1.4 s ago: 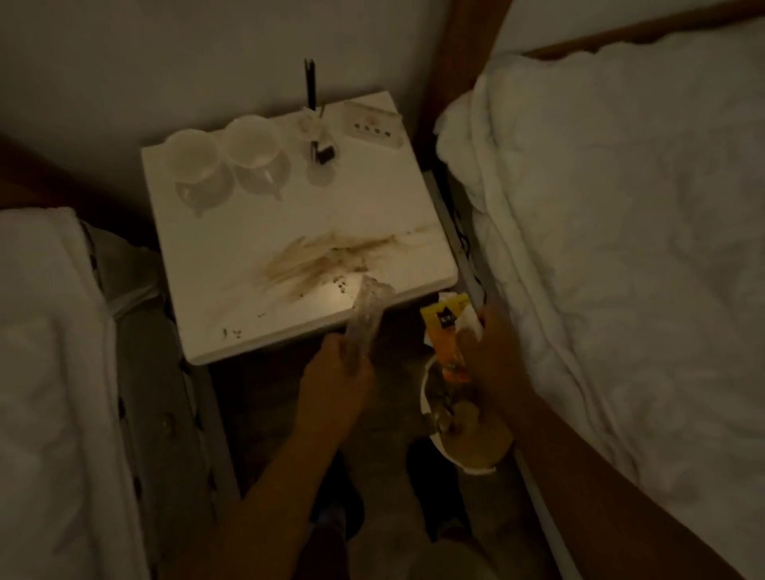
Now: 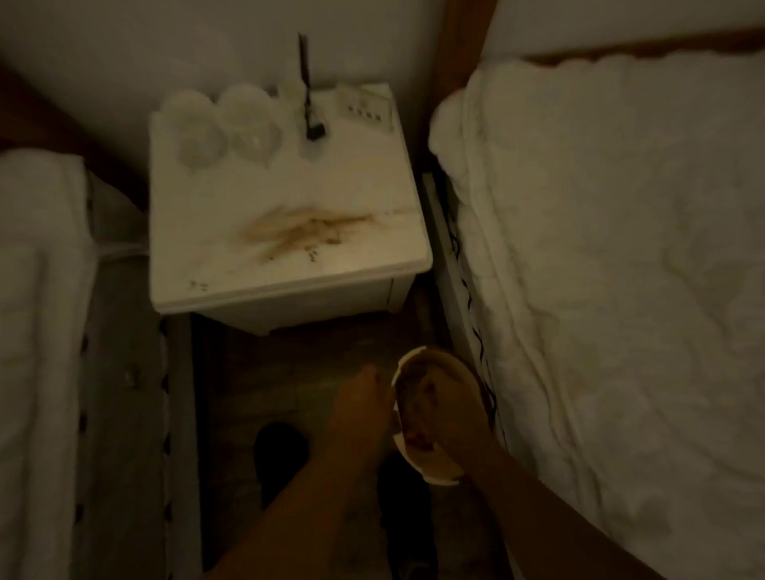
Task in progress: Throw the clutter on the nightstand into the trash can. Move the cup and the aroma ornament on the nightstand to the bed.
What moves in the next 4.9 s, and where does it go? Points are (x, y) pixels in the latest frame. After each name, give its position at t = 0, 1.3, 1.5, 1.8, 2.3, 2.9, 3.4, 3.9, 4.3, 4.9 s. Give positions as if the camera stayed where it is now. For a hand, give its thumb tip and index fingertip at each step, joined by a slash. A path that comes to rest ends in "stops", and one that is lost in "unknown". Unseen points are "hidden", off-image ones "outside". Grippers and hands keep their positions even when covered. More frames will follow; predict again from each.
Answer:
white mug: (194, 127) (194, 127) (195, 125) (168, 153) outside outside outside outside stops
white mug: (250, 121) (250, 121) (249, 117) (213, 129) outside outside outside outside stops
left hand: (391, 388)/(387, 390) (221, 131)/(146, 62) (214, 133)/(167, 87) (183, 160)/(133, 122) outside outside outside outside (120, 223)/(91, 210) (292, 135)/(263, 94)
right hand: (423, 389)/(417, 386) (210, 124)/(217, 53) (231, 136)/(227, 81) (199, 153)/(183, 97) outside outside outside outside (162, 221)/(169, 180) (361, 110)/(371, 80)

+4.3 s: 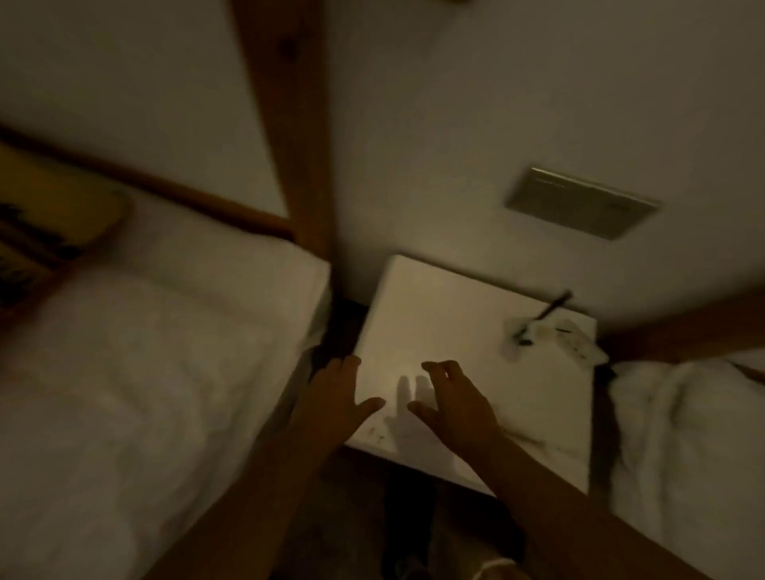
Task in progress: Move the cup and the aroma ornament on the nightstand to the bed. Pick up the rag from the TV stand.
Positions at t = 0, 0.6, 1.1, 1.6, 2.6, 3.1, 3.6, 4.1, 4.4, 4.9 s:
reed diffuser with white flower: (525, 335) (525, 335) (530, 337) (330, 358) (31, 496) (24, 491) stops
small clear acrylic sign: (580, 344) (580, 344) (572, 341) (391, 341) (57, 439) outside hidden hidden hidden hidden
left hand: (385, 397)/(357, 357) (520, 353)/(510, 306) (537, 340)/(530, 322) (336, 352)/(325, 349) (50, 483)/(18, 473) outside unknown
right hand: (410, 402)/(423, 363) (591, 368)/(610, 346) (579, 351)/(579, 339) (409, 344)/(403, 340) (89, 406)/(82, 404) outside unknown

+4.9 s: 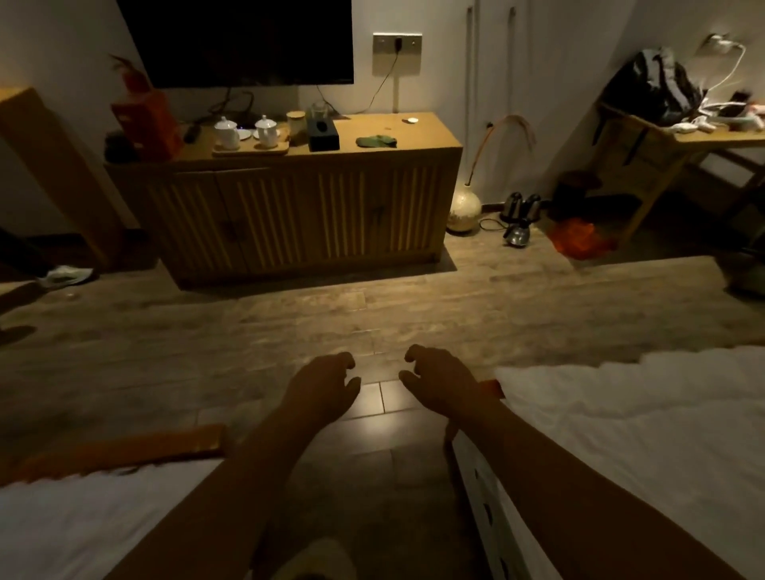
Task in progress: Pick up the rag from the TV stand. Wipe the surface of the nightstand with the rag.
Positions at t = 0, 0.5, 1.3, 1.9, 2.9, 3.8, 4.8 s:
green rag: (375, 141) (375, 141) (375, 141) (375, 142) (435, 185) (448, 479) hidden
left hand: (360, 375)/(353, 361) (339, 219)/(335, 215) (364, 129)/(363, 131) (374, 136)/(368, 134) (434, 171)/(436, 169) (478, 470)/(484, 466) unknown
right hand: (399, 371)/(407, 357) (363, 223)/(370, 218) (381, 131)/(385, 131) (382, 135)/(387, 131) (435, 181)/(441, 182) (439, 465)/(435, 490) unknown

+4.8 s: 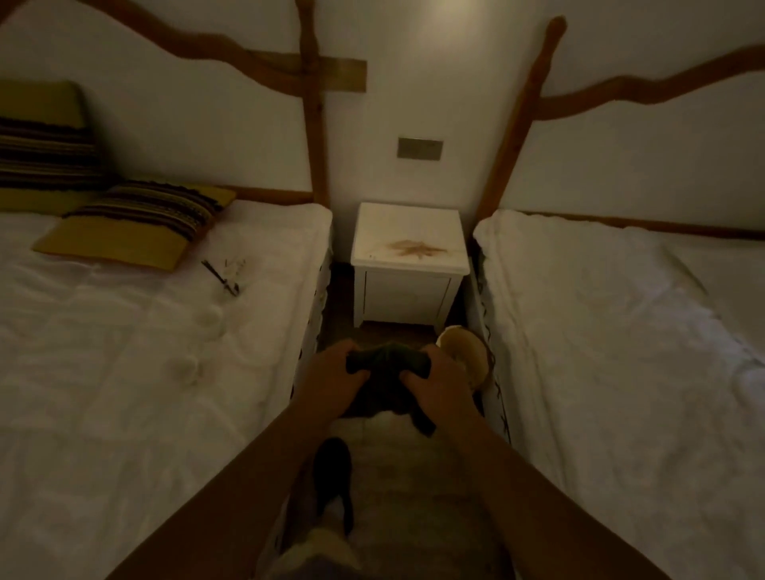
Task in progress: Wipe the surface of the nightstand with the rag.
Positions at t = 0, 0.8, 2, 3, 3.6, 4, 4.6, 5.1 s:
green rag: (390, 380) (392, 203) (381, 226) (420, 225) (425, 239) (445, 233) (443, 253) (414, 251)
left hand: (365, 367)/(361, 361) (379, 216)/(379, 214) (374, 220)/(377, 219) (382, 237)/(376, 224) stops
right hand: (403, 370)/(411, 361) (401, 216)/(405, 212) (357, 237)/(378, 229) (401, 234)/(421, 226) (405, 255)/(420, 243) (431, 242)/(450, 233) (430, 262)/(450, 258) (396, 271)/(410, 254)

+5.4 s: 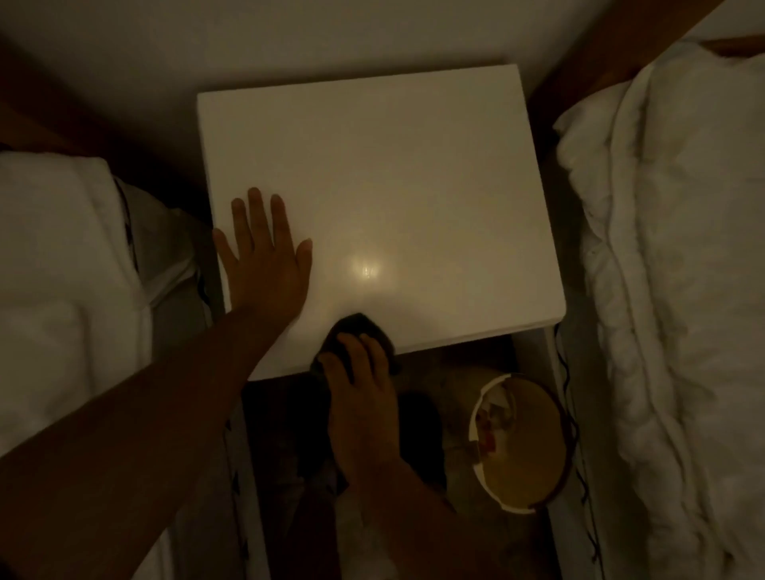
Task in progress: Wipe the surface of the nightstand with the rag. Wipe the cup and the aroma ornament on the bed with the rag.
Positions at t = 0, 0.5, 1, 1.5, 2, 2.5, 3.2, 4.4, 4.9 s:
green rag: (355, 347) (528, 319) (422, 395) outside outside outside outside outside outside
left hand: (302, 240)/(269, 199) (316, 301)/(282, 261) (324, 415)/(302, 385) outside outside outside outside outside outside
right hand: (328, 391)/(320, 356) (525, 359)/(515, 329) (421, 410)/(414, 377) outside/(79, 578) outside outside outside outside outside

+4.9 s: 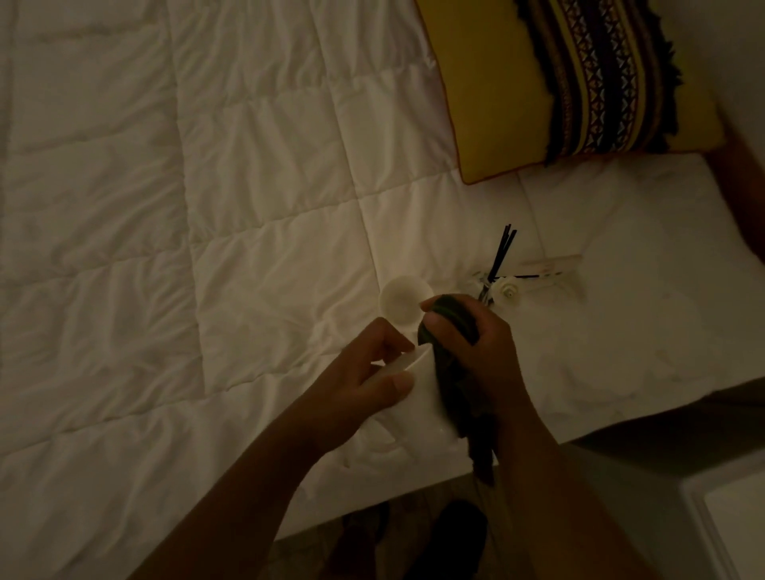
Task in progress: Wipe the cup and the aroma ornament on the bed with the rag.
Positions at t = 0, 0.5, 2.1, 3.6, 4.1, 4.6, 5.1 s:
white mug: (415, 392) (403, 354) (321, 320) stops
white mug: (406, 301) (406, 301) (409, 301) (420, 344) (437, 332) (403, 293) (397, 293)
green rag: (459, 371) (451, 404) (440, 410) (446, 368) (437, 385) (430, 398) (488, 368)
left hand: (413, 373)/(412, 355) (387, 332)/(386, 314) (432, 321)/(410, 268) (440, 326)/(427, 328) (441, 325)/(433, 283) (418, 324)/(403, 261) (463, 296)/(455, 253)
right hand: (425, 318)/(423, 306) (424, 347)/(417, 342) (440, 387)/(445, 359) (447, 347)/(455, 318) unknown

